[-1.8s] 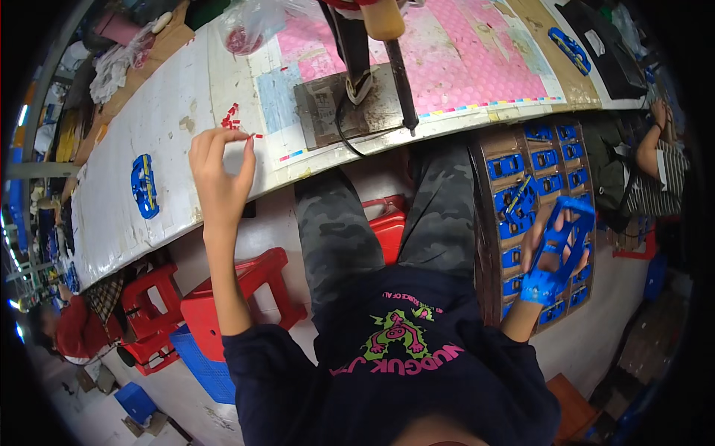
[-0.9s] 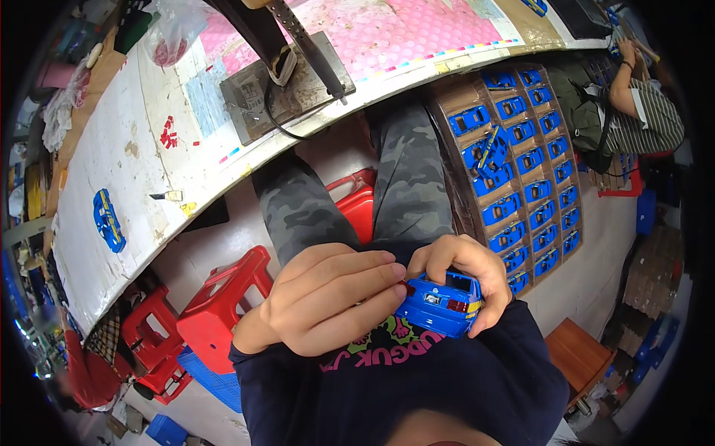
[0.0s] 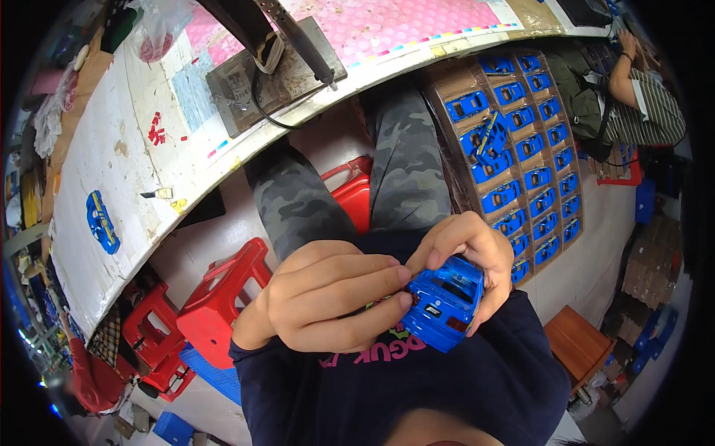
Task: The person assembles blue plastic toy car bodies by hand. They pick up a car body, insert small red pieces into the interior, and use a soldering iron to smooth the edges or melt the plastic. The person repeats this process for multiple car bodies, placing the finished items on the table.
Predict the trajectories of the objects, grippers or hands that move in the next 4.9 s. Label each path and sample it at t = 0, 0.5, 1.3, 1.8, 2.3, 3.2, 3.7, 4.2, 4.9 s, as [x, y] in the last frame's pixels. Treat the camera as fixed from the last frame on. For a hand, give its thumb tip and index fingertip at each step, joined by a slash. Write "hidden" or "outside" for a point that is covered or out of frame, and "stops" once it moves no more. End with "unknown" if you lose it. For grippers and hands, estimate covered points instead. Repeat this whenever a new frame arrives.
blue toy car body: [444, 303] [424, 277] [376, 272] [375, 275] [393, 266] [400, 265] [412, 280] [447, 274] [462, 274]
small red plastic piece: [412, 298] [395, 271] [192, 102] hidden hidden hidden hidden hidden hidden
small red plastic piece: [183, 138] [183, 138] [181, 139] [180, 140] [225, 187] [368, 249] [388, 273] [425, 283] [443, 286]
left hand: [387, 309]/[403, 298] [383, 286]/[382, 256] [183, 110]/[186, 106] [173, 133]/[170, 127] [229, 192]/[227, 194] [361, 250]/[359, 244] [379, 282]/[384, 252] [414, 303]/[418, 268] [423, 306]/[435, 270]
right hand: [468, 335]/[430, 264] [435, 304]/[421, 238] [393, 295]/[368, 246] [390, 297]/[366, 252] [406, 295]/[389, 238] [407, 293]/[394, 234] [428, 306]/[405, 248] [481, 287]/[422, 248] [498, 277]/[430, 253]

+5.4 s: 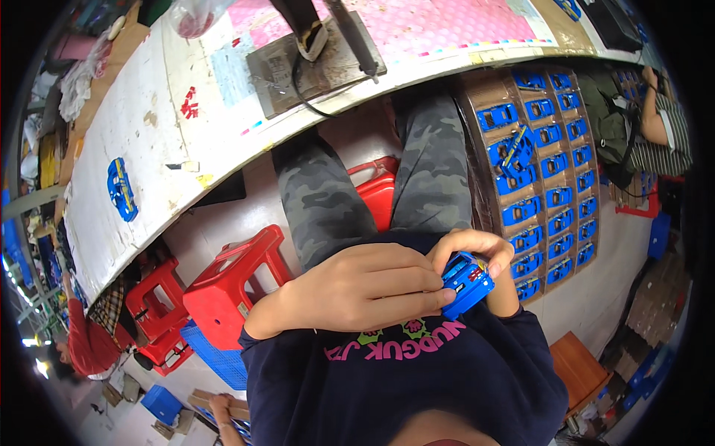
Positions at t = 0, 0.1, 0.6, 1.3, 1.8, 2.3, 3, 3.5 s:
blue toy car body: [465, 285] [460, 285] [416, 295] [417, 292] [418, 290] [433, 278] [435, 286] [431, 286]
small red plastic piece: [316, 148] [291, 127] [214, 65] [235, 51] stops
small red plastic piece: hidden hidden hidden [193, 93] [180, 105] [394, 277] [397, 283] [396, 286]
left hand: [432, 307]/[446, 295] [428, 309]/[442, 294] [209, 67]/[211, 64] [188, 98]/[186, 95] [176, 110]/[175, 111] [374, 285]/[383, 274] [379, 292]/[387, 278] [380, 293]/[386, 278]
right hand: [501, 273]/[429, 273] [496, 272]/[426, 274] [454, 290]/[390, 287] unknown

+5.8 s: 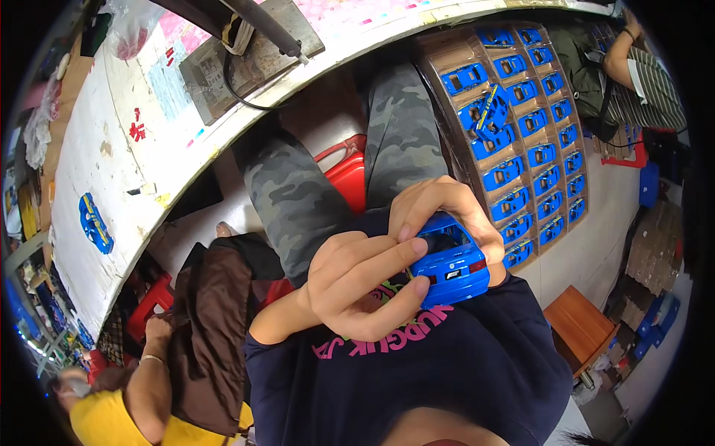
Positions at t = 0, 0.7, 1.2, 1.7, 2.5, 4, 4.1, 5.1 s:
blue toy car body: [448, 261] [380, 212] [357, 104] [352, 54] [364, 61] [369, 67] [371, 67] [385, 165]
left hand: [417, 286]/[423, 278] [334, 206]/[312, 191] [292, 148]/[307, 131] [261, 116]/[298, 82] [254, 113]/[304, 69] [254, 114]/[302, 67] [254, 115]/[302, 68] [362, 188]/[343, 151]
right hand: [494, 269]/[403, 230] [470, 218]/[378, 160] [371, 136]/[387, 81] [364, 100]/[392, 28] [368, 103]/[401, 14] [367, 112]/[401, 15] [367, 112]/[401, 14] [394, 194]/[415, 137]

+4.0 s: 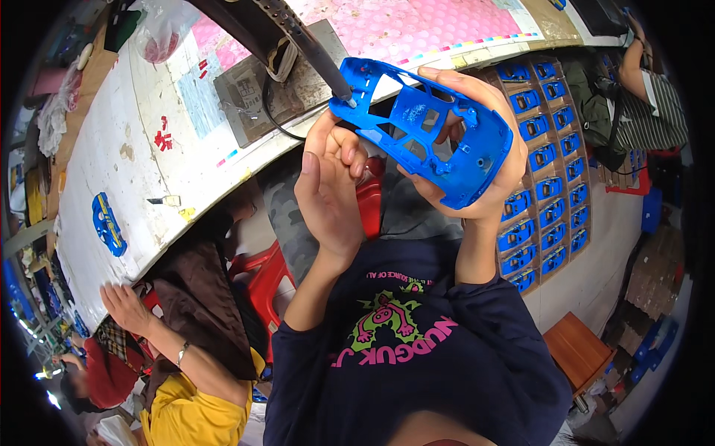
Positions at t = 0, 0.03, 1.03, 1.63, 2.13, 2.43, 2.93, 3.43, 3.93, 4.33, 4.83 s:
blue toy car body: [422, 130] [423, 131] [411, 202] [109, 176] [115, 186] stops
blue toy car body: outside outside outside outside outside outside outside [549, 192] [430, 342] [435, 359] [439, 384]
small red plastic piece: hidden hidden hidden hidden hidden hidden [147, 157] [221, 213] [370, 344] [382, 362] [389, 395]
left hand: [301, 151]/[341, 103] [300, 152]/[341, 104] [386, 221]/[368, 183] [118, 169]/[96, 172] [158, 137]/[154, 138] [158, 137]/[157, 142] [142, 150]/[138, 150] [223, 217]/[193, 198] [354, 346]/[345, 335] [363, 376]/[365, 364] [366, 395]/[376, 391]
right hand: [406, 162]/[448, 75] [406, 162]/[448, 74] [416, 229]/[438, 176] [392, 222]/[385, 206] [457, 134]/[457, 124] [541, 9]/[548, 5] [566, 8]/[550, 6] [588, 166]/[530, 128] [504, 352]/[395, 298] [511, 366]/[404, 319] [511, 377]/[418, 354]

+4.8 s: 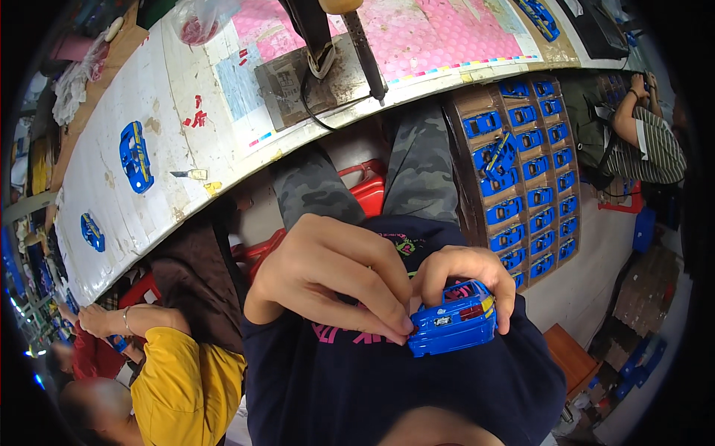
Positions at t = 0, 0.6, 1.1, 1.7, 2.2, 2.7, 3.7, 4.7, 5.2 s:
blue toy car body: [452, 319] [447, 314] [439, 321] [447, 310] [491, 276] [442, 224] [425, 116] [433, 127] [434, 127]
small red plastic piece: [411, 331] [413, 316] [406, 322] [419, 313] [451, 301] hidden hidden hidden hidden
left hand: [390, 334]/[401, 325] [395, 314]/[396, 308] [379, 326]/[386, 320] [398, 332]/[412, 313] [454, 321]/[477, 269] [406, 234]/[391, 213] [333, 140]/[364, 115] [326, 141]/[366, 109] [329, 141]/[367, 108]
right hand: [506, 337]/[429, 307] [497, 343]/[427, 303] [478, 352]/[419, 305] [484, 339]/[423, 280] [501, 307]/[449, 249] [496, 240]/[424, 183] [412, 142]/[440, 87] [417, 147]/[453, 86] [417, 146]/[453, 85]

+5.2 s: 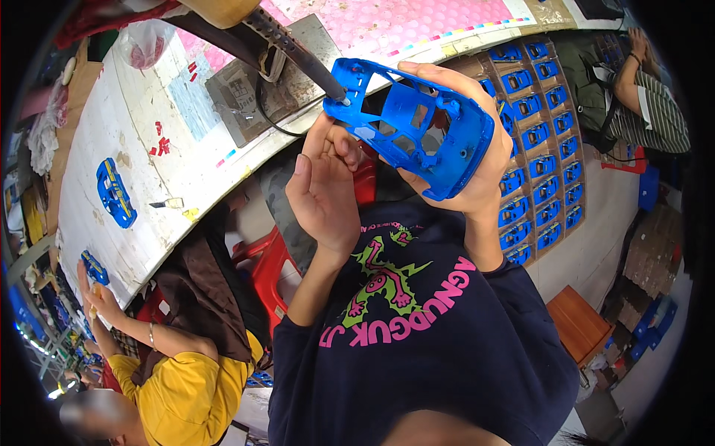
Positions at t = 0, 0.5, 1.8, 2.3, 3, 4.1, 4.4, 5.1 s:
blue toy car body: [410, 126] [411, 127] [416, 125] [351, 228] [114, 169] [104, 207] stops
blue toy car body: outside outside outside outside outside [489, 5] outside [526, 40]
small red plastic piece: hidden hidden hidden hidden hidden hidden [149, 146] [200, 219]
left hand: [290, 156]/[334, 104] [291, 156]/[335, 105] [331, 158]/[348, 119] [316, 246]/[323, 198] [123, 146]/[105, 156] [160, 144]/[156, 141] [144, 149]/[144, 144] [201, 226]/[175, 229]

